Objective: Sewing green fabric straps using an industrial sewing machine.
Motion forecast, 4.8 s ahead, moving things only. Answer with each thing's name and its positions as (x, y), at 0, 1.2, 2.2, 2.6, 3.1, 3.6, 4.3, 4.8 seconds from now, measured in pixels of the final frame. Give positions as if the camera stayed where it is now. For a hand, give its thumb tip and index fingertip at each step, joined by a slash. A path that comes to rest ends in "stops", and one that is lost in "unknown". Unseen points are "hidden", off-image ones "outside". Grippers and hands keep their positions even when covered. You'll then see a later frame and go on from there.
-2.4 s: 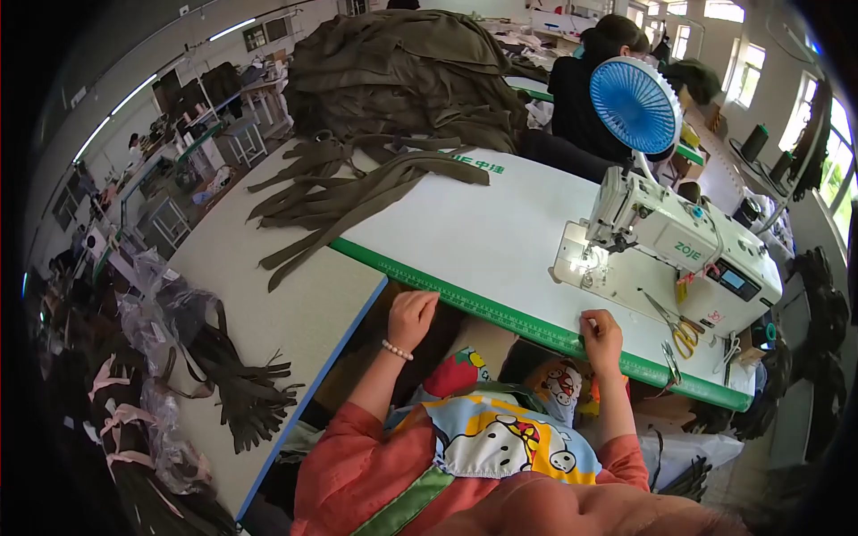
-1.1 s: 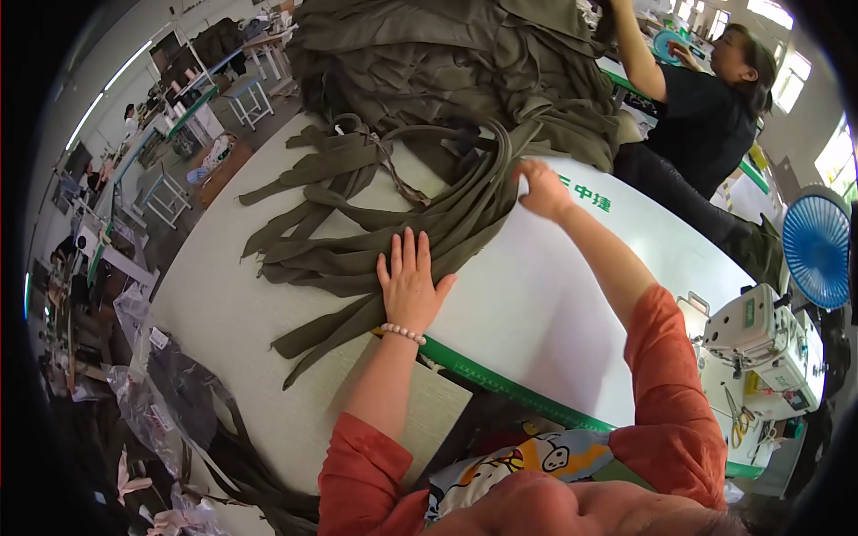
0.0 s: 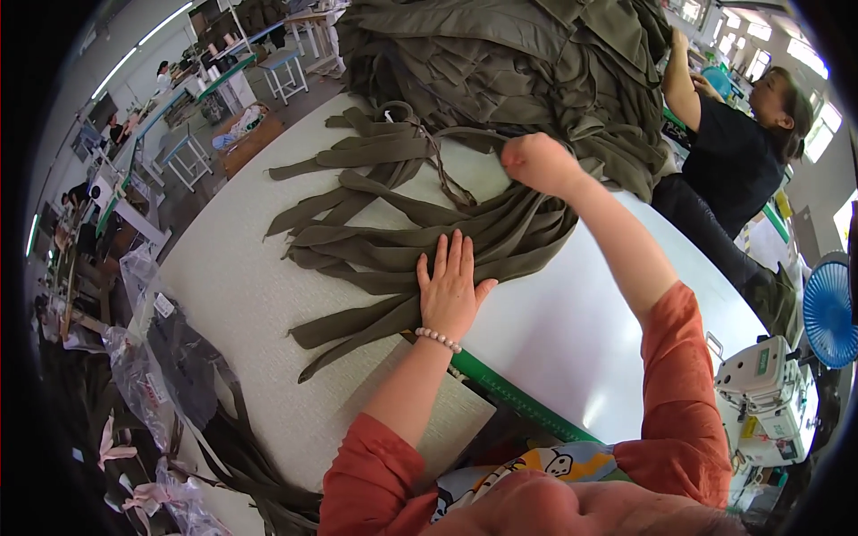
bunch of olive green fabric strips: (436, 239) (426, 233) (441, 252) (449, 255) (457, 251) (464, 254) (460, 241) (465, 241)
left hand: (492, 280)/(465, 239) (496, 276)/(472, 244) (481, 254)/(442, 228) (478, 254)/(443, 230) (486, 258)/(449, 225) (491, 264)/(456, 222) unknown
right hand: (521, 183)/(507, 170) (435, 188)/(426, 175) (451, 211)/(471, 194) (505, 204)/(540, 200) (522, 251)/(524, 216) (518, 240)/(513, 203) (530, 234)/(536, 196) (637, 421)/(648, 400)

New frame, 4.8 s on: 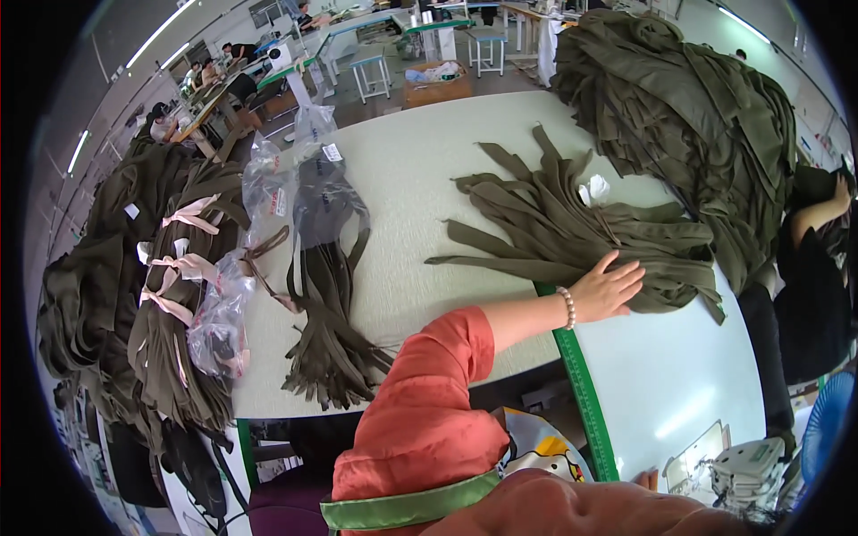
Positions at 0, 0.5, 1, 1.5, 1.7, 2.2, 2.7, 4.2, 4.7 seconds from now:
long olive green fabric strap: hidden hidden hidden hidden hidden hidden hidden (620, 482) (603, 503)
left hand: (624, 308)/(643, 273) (611, 314)/(626, 283) unknown
right hand: (630, 473)/(649, 459) (613, 479)/(639, 465) (598, 486)/(625, 471) (604, 487)/(630, 473) (608, 484)/(631, 473) (611, 482)/(631, 474) (608, 482)/(628, 475) outside/(583, 529) outside

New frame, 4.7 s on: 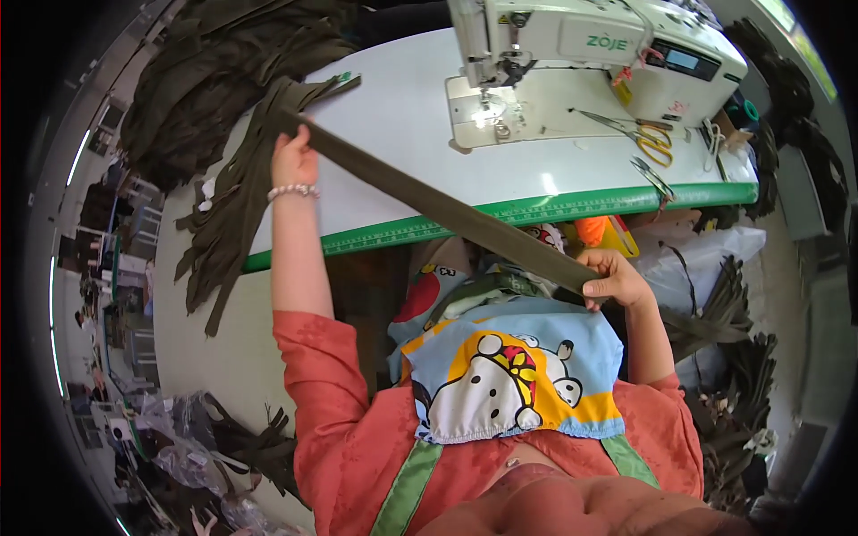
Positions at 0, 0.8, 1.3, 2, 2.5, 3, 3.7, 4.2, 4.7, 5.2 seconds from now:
long olive green fabric strap: (489, 234) (485, 259) (504, 233) (513, 258) (475, 254) (489, 277) (490, 238) (490, 221) stops
left hand: (302, 123)/(293, 117) (216, 153)/(213, 165) (227, 164)/(228, 165) (511, 212)/(507, 182) (449, 145)/(445, 140) (498, 191)/(486, 181) (489, 175)/(488, 151) (488, 153)/(486, 132) (487, 153)/(485, 132) (484, 153)/(482, 138)
right hand: (582, 292)/(574, 278) (589, 300)/(597, 296) (636, 270)/(640, 264) (500, 213)/(498, 161) (478, 282)/(464, 279) (506, 159)/(500, 160) (520, 131)/(510, 121) (515, 144)/(504, 133) (538, 146)/(529, 133) (587, 163)/(587, 148)

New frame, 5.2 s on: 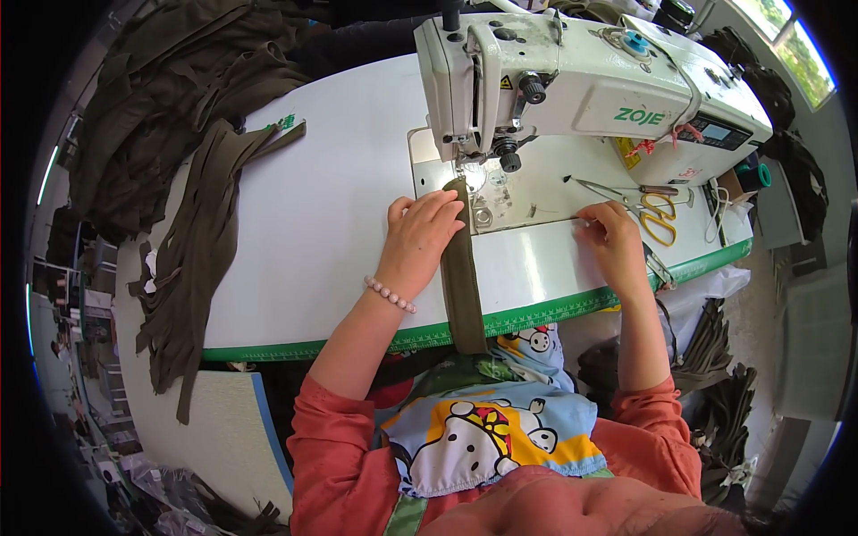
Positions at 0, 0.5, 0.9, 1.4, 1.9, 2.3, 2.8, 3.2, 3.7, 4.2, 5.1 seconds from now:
dark olive zipper: hidden hidden hidden hidden hidden hidden hidden hidden (205, 477) (183, 460) (312, 388)
small white chalk piece: (581, 224) (575, 221) (471, 190) (464, 196) (462, 197) (474, 189) hidden hidden hidden hidden hidden
left hand: (458, 227)/(456, 209) (456, 226)/(456, 205) (457, 227)/(458, 206) (459, 226)/(458, 206) (460, 227)/(458, 209) (463, 227)/(461, 205) (367, 303)/(358, 282) (209, 467)/(203, 472) (211, 484)/(212, 486) (181, 424)/(183, 422) (245, 366)/(247, 354)
right hand: (582, 236)/(583, 219) (576, 230)/(578, 222) (483, 194)/(481, 189) (474, 197)/(471, 191) (473, 201)/(466, 193) (486, 199)/(480, 195) (573, 191)/(572, 184) (575, 189)/(571, 180) (573, 191)/(570, 184) (575, 185)/(571, 176) (444, 408)/(441, 413)

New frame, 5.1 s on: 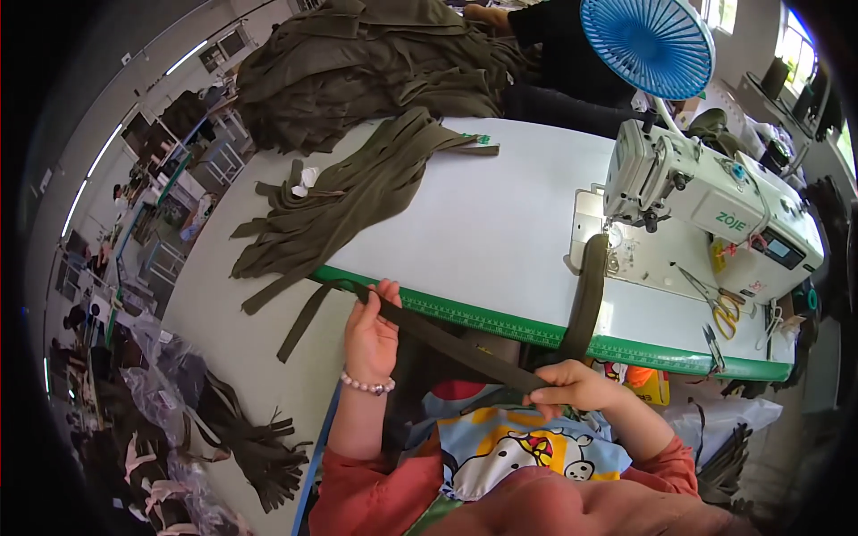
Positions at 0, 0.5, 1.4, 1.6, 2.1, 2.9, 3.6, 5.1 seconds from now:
dark olive zipper: (429, 335) (453, 333) (557, 339) (529, 331) (545, 349) (528, 355) (538, 355) (568, 287)
left hand: (372, 293)/(378, 285) (306, 282)/(314, 271) (544, 364)/(549, 339) (532, 346)/(548, 340) (546, 365)/(559, 362) (534, 363)/(539, 364) (542, 359)/(550, 358) (562, 284)/(556, 282)
right hand: (530, 395)/(522, 403) (649, 380)/(645, 384) (547, 334)/(556, 323) (589, 298)/(580, 304) (559, 329)/(552, 334) (625, 449)/(619, 447) (596, 337)/(596, 303) (630, 313)/(631, 306)

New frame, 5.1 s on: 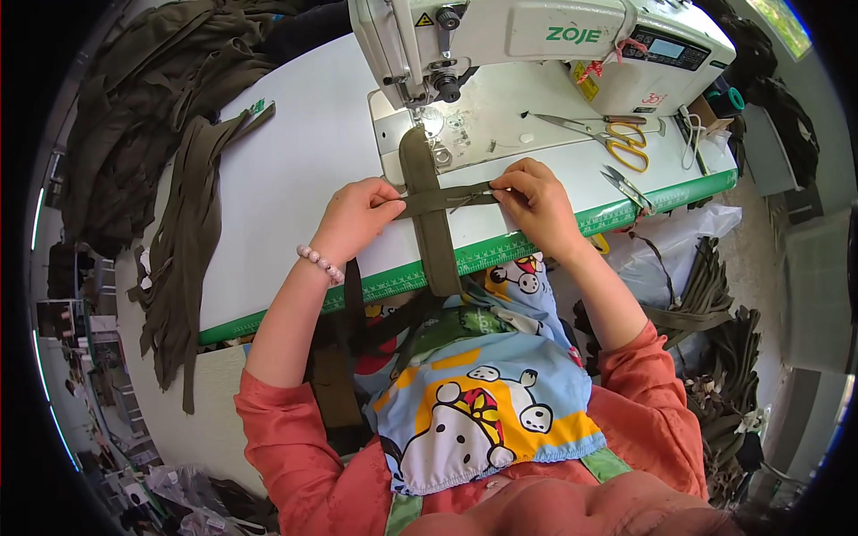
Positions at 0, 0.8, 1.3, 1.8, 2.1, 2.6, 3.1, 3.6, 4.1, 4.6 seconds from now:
dark olive zipper: (409, 205) (393, 243) stops
small white chalk piece: (527, 137) (527, 137) (525, 138) (522, 143) (519, 169) (497, 186) (496, 186) (497, 185) (496, 180) (493, 179)
left hand: (400, 207)/(394, 206) (483, 198)/(482, 194) stops
right hand: (500, 195)/(497, 186) (503, 193)/(501, 185) (525, 146)/(525, 133) (526, 145)/(528, 136) (522, 176)/(526, 171) (507, 192)/(510, 187) (506, 191)/(510, 189) (507, 192)/(509, 191) (507, 180)/(509, 181) (506, 182)/(508, 183)

